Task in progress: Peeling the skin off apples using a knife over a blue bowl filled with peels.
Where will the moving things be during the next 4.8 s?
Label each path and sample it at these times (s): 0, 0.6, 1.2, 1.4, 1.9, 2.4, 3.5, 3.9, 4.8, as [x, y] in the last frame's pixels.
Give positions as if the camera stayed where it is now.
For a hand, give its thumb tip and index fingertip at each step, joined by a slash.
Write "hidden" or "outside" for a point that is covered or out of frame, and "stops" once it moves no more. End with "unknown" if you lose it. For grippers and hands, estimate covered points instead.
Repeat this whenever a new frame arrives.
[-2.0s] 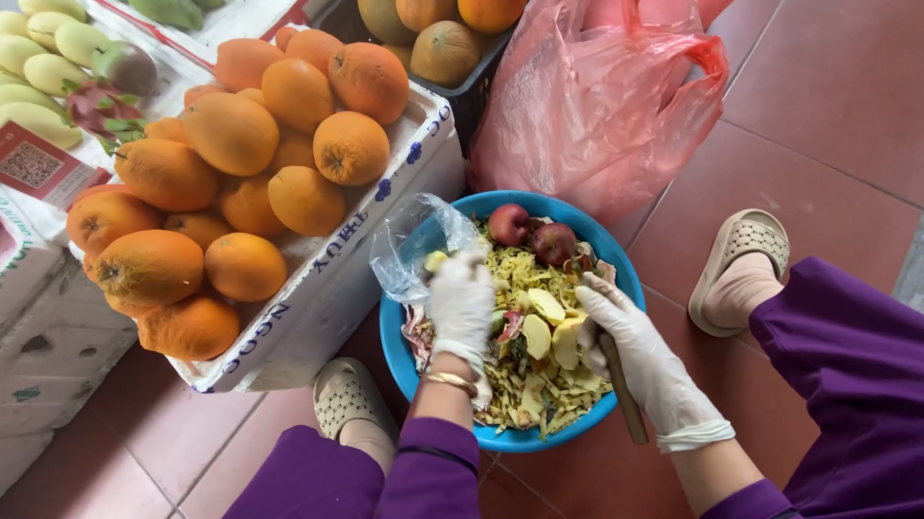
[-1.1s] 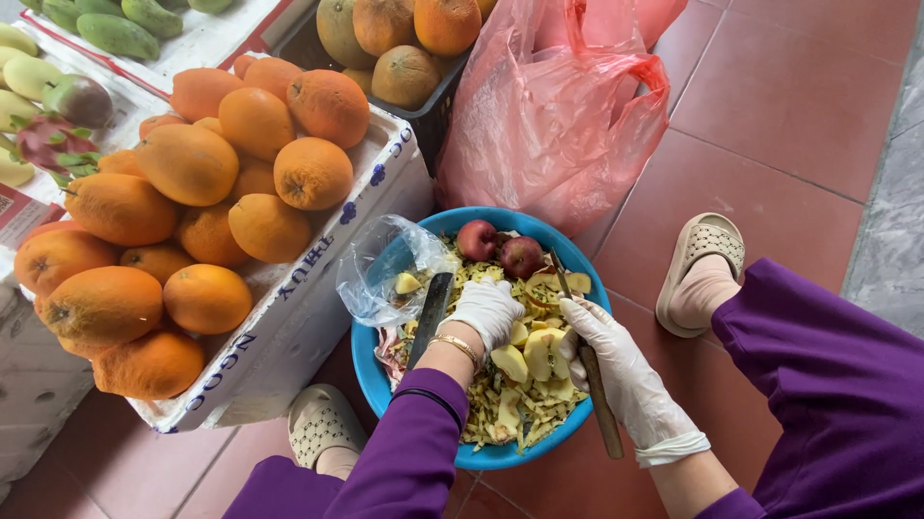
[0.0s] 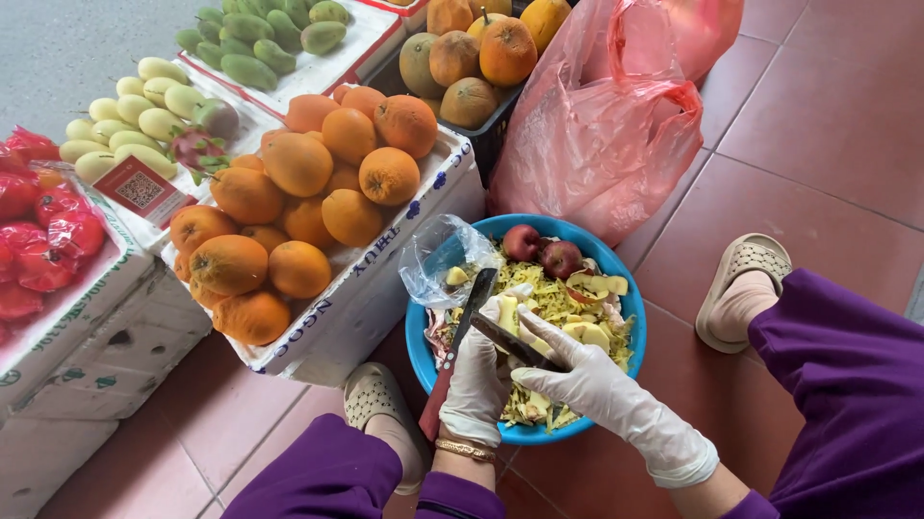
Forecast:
wooden-handled knife: [531, 355] [536, 338] [532, 329] [531, 329] [541, 336] [570, 335] [594, 329] [598, 331] [521, 347]
peeled apple wedge: [507, 314] [516, 317] [522, 306] [524, 307] [522, 314] [515, 313] [458, 270] stops
peeled apple wedge: hidden hidden hidden hidden hidden hidden [540, 334] [520, 294] [503, 315]
left hand: [504, 319]/[514, 291] [509, 320]/[517, 295] [509, 316]/[511, 296] [511, 317]/[510, 294] [525, 328]/[515, 310] [508, 326]/[504, 299] [539, 352]/[541, 336] [525, 296]/[507, 278] [490, 326]/[504, 310]
right hand: [525, 381]/[523, 319] [536, 355]/[526, 319] [524, 347]/[527, 295] [523, 346]/[523, 298] [532, 323]/[533, 315] [560, 290]/[543, 307] [585, 275]/[580, 285] [591, 286]/[585, 272] [515, 365]/[510, 325]

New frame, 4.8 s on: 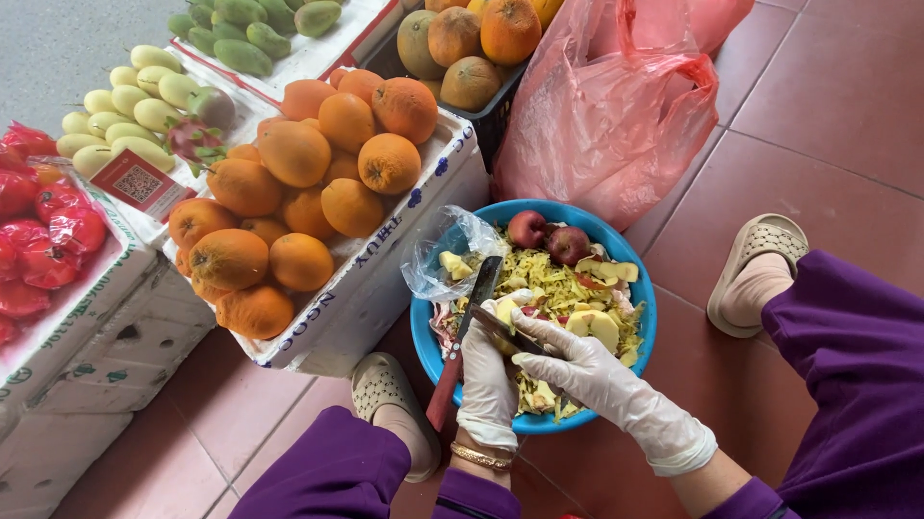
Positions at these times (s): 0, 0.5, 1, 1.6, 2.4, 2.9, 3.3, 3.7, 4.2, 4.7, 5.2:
wooden-handled knife: [527, 345] [537, 335] [534, 327] [557, 346] [597, 376] [607, 348] [521, 233] [499, 246] [534, 173] [534, 173] [485, 188]
clear plastic bag: [448, 257] [448, 257] [448, 257] [448, 257] [448, 257] [456, 250] [450, 250] [445, 243] [464, 198] [454, 224] [449, 240]
peeled apple wedge: [507, 314] [519, 308] [519, 305] [522, 305] [472, 280] [438, 268] hidden hidden hidden hidden hidden
left hand: [495, 323]/[509, 306] [498, 315]/[513, 291] [509, 313]/[510, 286] [529, 320]/[522, 297] [468, 282]/[462, 269] [431, 275]/[417, 255] [445, 273]/[385, 273] [417, 263]/[413, 247] [427, 226]/[413, 212] [399, 249]/[380, 228] [407, 242]/[403, 212]
right hand: [521, 363]/[515, 322] [533, 341]/[526, 299] [528, 339]/[531, 290] [542, 318]/[533, 304] [571, 311]/[563, 333] [586, 289]/[594, 282] [490, 247]/[532, 195] [478, 224]/[507, 174] [508, 173]/[538, 127] [507, 168]/[530, 119] [468, 197]/[477, 139]

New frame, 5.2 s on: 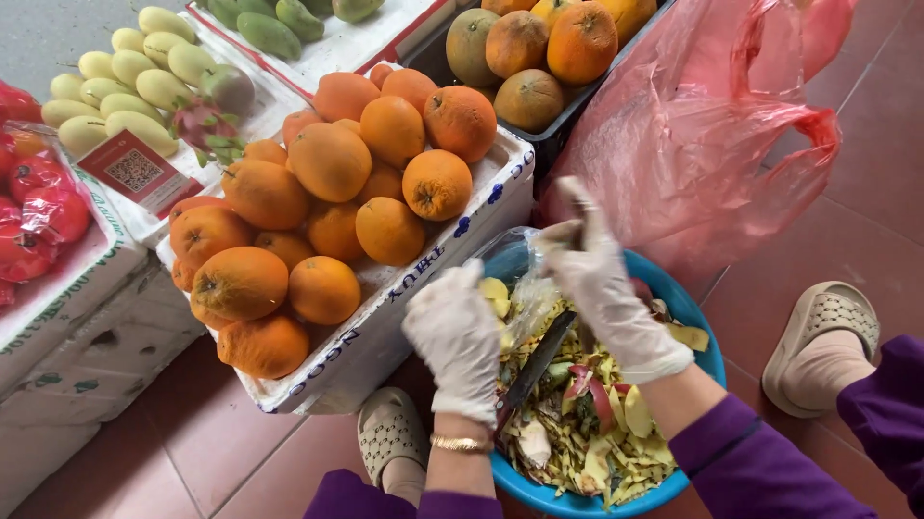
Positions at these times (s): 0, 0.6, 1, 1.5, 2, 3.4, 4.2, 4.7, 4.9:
wooden-handled knife: [569, 235] [611, 263] [767, 384] [695, 443] outside outside [752, 512] [655, 464] [635, 477]
clear plastic bag: [513, 285] [509, 290] [492, 290] stops
peeled apple half: [638, 409] [638, 409] [655, 399] [640, 403] [626, 424] [693, 493] [563, 444] [570, 411] [572, 413]
left hand: [471, 288]/[474, 253] [490, 306]/[463, 309] [638, 388]/[623, 375] [644, 377]/[614, 370] [579, 376]/[606, 361] [611, 445]/[627, 367] [546, 426]/[598, 401] [510, 376]/[567, 379] [514, 382]/[572, 372]
right hand: [547, 243]/[569, 178] [587, 269]/[597, 207] [735, 350]/[773, 303] [677, 406]/[692, 354] [765, 420]/[765, 358] [704, 501]/[700, 408] [771, 451]/[709, 480] [642, 420]/[617, 372] [612, 435]/[600, 378]

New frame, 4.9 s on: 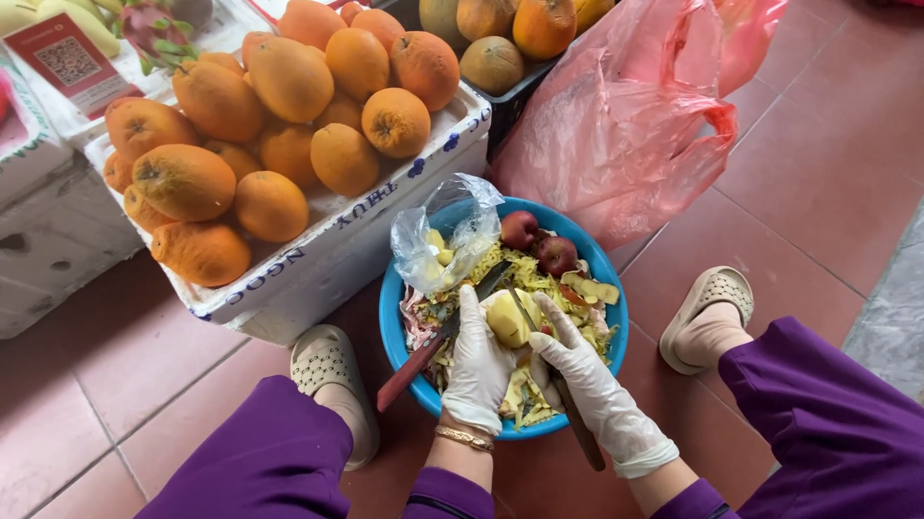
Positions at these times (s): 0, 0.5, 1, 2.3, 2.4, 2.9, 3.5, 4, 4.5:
wooden-handled knife: [556, 375] [539, 376] [547, 380] [525, 366] [528, 358] [530, 353] [559, 340] [553, 328] [557, 328]
peeled apple half: [510, 317] [509, 317] [515, 320] [503, 329] [506, 324] [516, 322] [536, 302] [534, 300] [539, 291]
left hand: [461, 292]/[512, 291] [464, 290]/[510, 288] [507, 308]/[516, 313] [483, 315]/[510, 322] [483, 314]/[509, 322] [490, 303]/[519, 319] [537, 314]/[527, 268] [546, 308]/[536, 272] [542, 302]/[535, 277]
right hand: [541, 337]/[536, 298] [525, 341]/[532, 303] [530, 340]/[525, 301] [513, 394]/[513, 333] [515, 385]/[517, 336] [529, 357]/[518, 323] [551, 355]/[557, 294] [542, 348]/[548, 295] [547, 336]/[557, 281]

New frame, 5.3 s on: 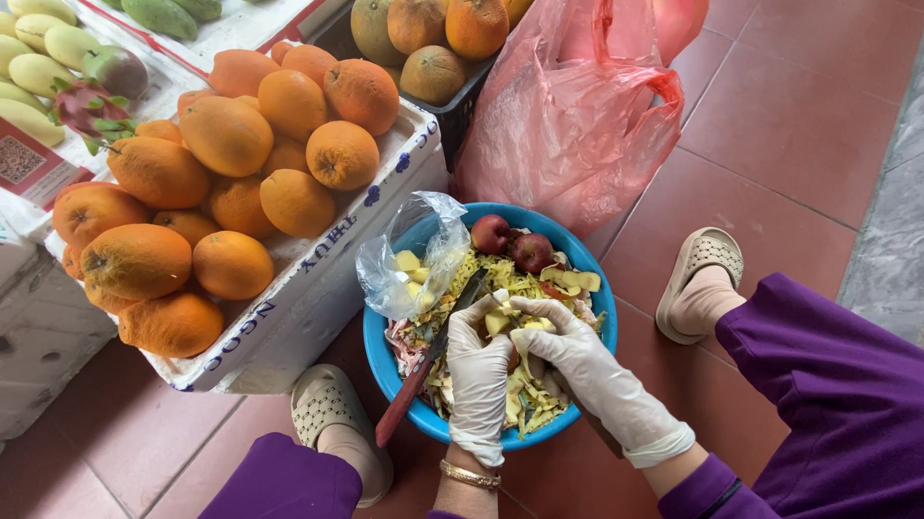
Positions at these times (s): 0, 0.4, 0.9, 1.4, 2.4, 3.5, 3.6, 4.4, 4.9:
wooden-handled knife: [556, 375] [570, 380] [601, 358] [592, 325] [532, 356] [515, 355] [520, 347] [535, 339] [541, 337]
peeled apple half: [502, 320] [472, 299] [415, 263] [410, 268] stops
peeled apple wedge: [540, 332] [540, 332] [540, 332] [539, 325] [495, 308] [494, 315] [495, 315] [506, 304] [507, 304]
left hand: [511, 338]/[494, 304] [471, 307]/[459, 291] [424, 267]/[413, 258] [527, 330]/[526, 309] [476, 310]/[494, 289] [479, 312]/[478, 290] [482, 311]/[478, 289] [526, 308]/[455, 267] [525, 310]/[451, 266]
right hand: [525, 333]/[513, 308] [554, 333]/[539, 345] [585, 298]/[572, 296] [569, 329]/[592, 287] [529, 391]/[518, 312] [506, 372]/[502, 325] [509, 362]/[507, 324] [509, 351]/[533, 285] [522, 340]/[533, 295]

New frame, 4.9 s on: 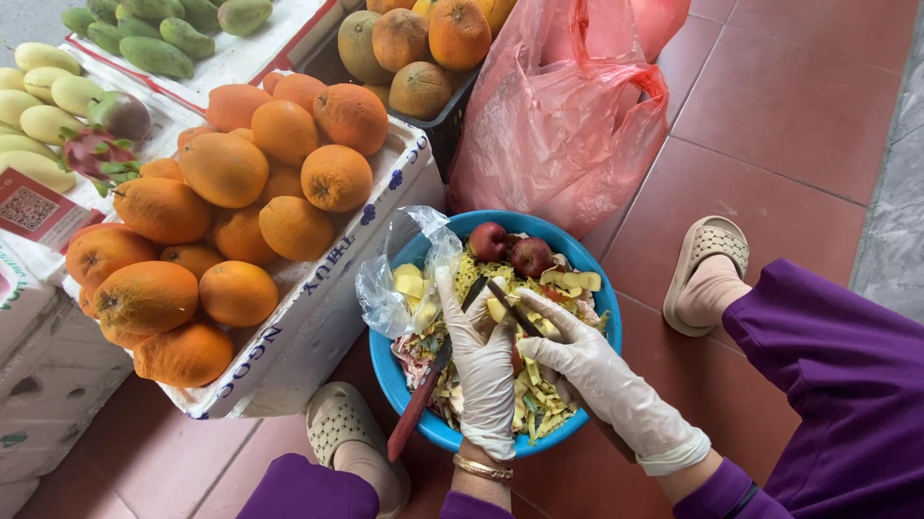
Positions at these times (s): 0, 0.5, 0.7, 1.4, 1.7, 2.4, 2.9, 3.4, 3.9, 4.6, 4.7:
wooden-handled knife: [539, 339] [553, 354] [565, 362] [602, 372] [602, 341] [618, 356] [530, 366] [513, 378] [512, 373] [519, 365] [520, 362]
peeled apple wedge: [501, 308] [508, 310] [509, 312] [421, 249] [422, 266] [425, 308] stops
peeled apple wedge: [555, 326] [555, 326] [555, 326] [555, 326] [555, 326] [550, 320] [490, 336] [481, 340] [487, 331] [494, 343] [495, 346]
left hand: [518, 313]/[443, 275] [518, 321]/[444, 282] [524, 321]/[446, 277] [420, 264]/[416, 234] [438, 261]/[430, 232] [550, 321]/[542, 305] [472, 310]/[495, 307] [477, 318]/[500, 312] [446, 352]/[467, 347] [478, 322]/[507, 315] [480, 323]/[510, 316]
right hand: [519, 343]/[528, 297] [528, 323]/[527, 293] [531, 323]/[528, 304] [573, 313]/[566, 302] [570, 311]/[591, 289] [587, 299]/[610, 273] [523, 394]/[511, 321] [500, 410]/[491, 339] [505, 411]/[492, 337] [511, 394]/[499, 336] [521, 387]/[501, 332]

